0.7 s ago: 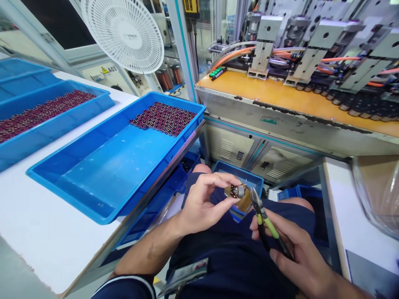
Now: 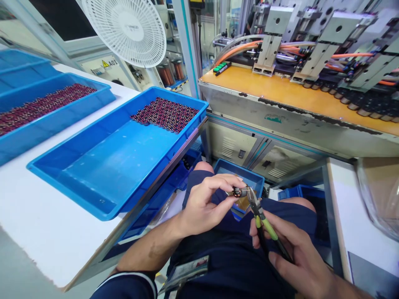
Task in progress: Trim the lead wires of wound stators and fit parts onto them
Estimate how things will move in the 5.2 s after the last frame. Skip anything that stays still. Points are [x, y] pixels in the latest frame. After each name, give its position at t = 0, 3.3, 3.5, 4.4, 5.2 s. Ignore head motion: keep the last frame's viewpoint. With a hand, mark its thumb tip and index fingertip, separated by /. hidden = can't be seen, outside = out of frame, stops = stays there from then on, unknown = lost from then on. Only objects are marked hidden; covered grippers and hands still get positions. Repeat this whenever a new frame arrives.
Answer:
green-handled cutting pliers: [262, 223] [252, 79] stops
right hand: [270, 251]/[261, 212] outside outside outside outside

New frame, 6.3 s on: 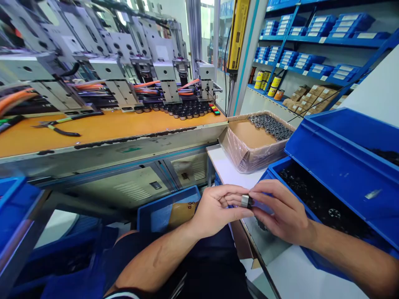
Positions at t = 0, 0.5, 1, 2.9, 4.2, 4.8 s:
silver stator core: [245, 200] [245, 202] [245, 205] [230, 191] [238, 206] [246, 208]
black plastic end cap: [251, 202] [251, 204] [249, 208] [226, 191] [235, 206] hidden
black plastic end cap: hidden hidden hidden [276, 169] [243, 208] [248, 205]
left hand: [254, 218]/[249, 194] [254, 220]/[250, 195] [256, 224]/[251, 199] [240, 206]/[237, 185] [247, 224]/[244, 199] [254, 221]/[253, 204]
right hand: [254, 207]/[249, 196] [255, 208]/[249, 199] [255, 211]/[248, 203] [274, 181]/[271, 182] [253, 212]/[245, 207] [257, 211]/[248, 203]

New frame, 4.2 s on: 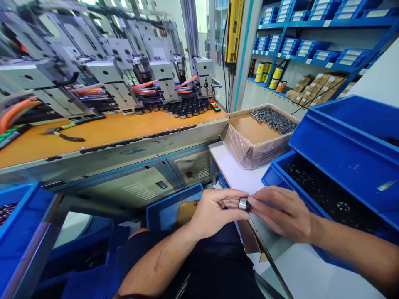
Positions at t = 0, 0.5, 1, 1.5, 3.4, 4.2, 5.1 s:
silver stator core: [243, 203] [251, 205] [252, 200] [250, 196] hidden hidden hidden
black plastic end cap: [247, 205] [252, 202] [254, 198] [251, 192] hidden hidden hidden
silver stator core: hidden hidden hidden hidden hidden [227, 176] [245, 202]
black plastic end cap: hidden hidden hidden hidden hidden [289, 163] [252, 204]
left hand: [252, 221]/[249, 196] [259, 218]/[258, 201] [247, 199]/[253, 186] [252, 203]/[252, 192] [264, 125]/[261, 122] [234, 185]/[234, 171] [254, 220]/[251, 195]
right hand: [258, 209]/[249, 204] [262, 208]/[252, 200] [257, 205]/[254, 197] [257, 203]/[251, 198] [295, 182]/[292, 189] [289, 168]/[286, 167] [255, 209]/[252, 207]

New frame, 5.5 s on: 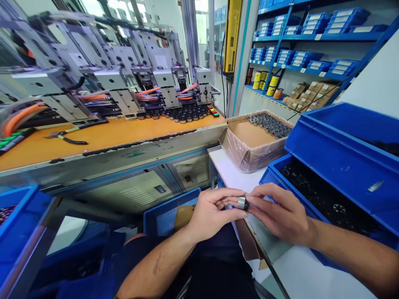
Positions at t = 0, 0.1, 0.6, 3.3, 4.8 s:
silver stator core: [241, 203] [241, 203] [238, 204] [225, 189] [249, 204]
black plastic end cap: [246, 204] [245, 205] [243, 206] [222, 189] hidden
left hand: [249, 219]/[246, 194] [249, 219]/[246, 194] [246, 219]/[243, 196] [235, 202]/[233, 182] [258, 217]/[254, 198]

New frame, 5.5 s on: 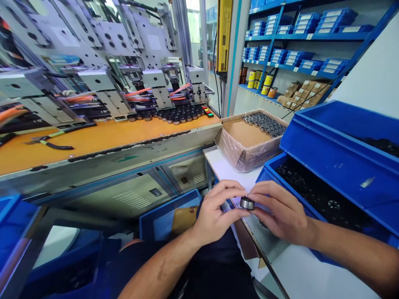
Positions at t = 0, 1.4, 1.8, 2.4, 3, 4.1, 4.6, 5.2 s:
silver stator core: [247, 203] [145, 114] hidden hidden hidden hidden hidden hidden
silver stator core: hidden hidden hidden hidden [238, 149] [229, 205] stops
left hand: [250, 214]/[249, 192] [150, 114]/[143, 111] [246, 125]/[243, 121] [266, 131]/[262, 129] [240, 150]/[238, 148] [236, 222]/[235, 200] [240, 223]/[237, 196] [241, 224]/[238, 198]

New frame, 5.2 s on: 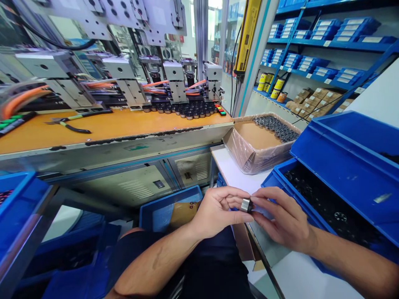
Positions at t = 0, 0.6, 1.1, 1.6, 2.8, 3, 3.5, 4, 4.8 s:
silver stator core: [245, 204] [245, 204] [244, 204] [245, 207] [232, 203] [225, 197] [223, 194] [233, 191] [247, 202]
black plastic end cap: [250, 207] [250, 206] [250, 206] [249, 211] [228, 202] [222, 197] [219, 194] [229, 192] [243, 202]
black plastic end cap: hidden hidden hidden hidden hidden hidden hidden [283, 177] [252, 204]
left hand: [254, 224]/[251, 199] [254, 224]/[250, 198] [254, 224]/[250, 197] [252, 228]/[250, 201] [242, 216]/[236, 196] [239, 214]/[235, 194] [235, 212]/[231, 189] [244, 213]/[239, 186] [255, 220]/[251, 195]

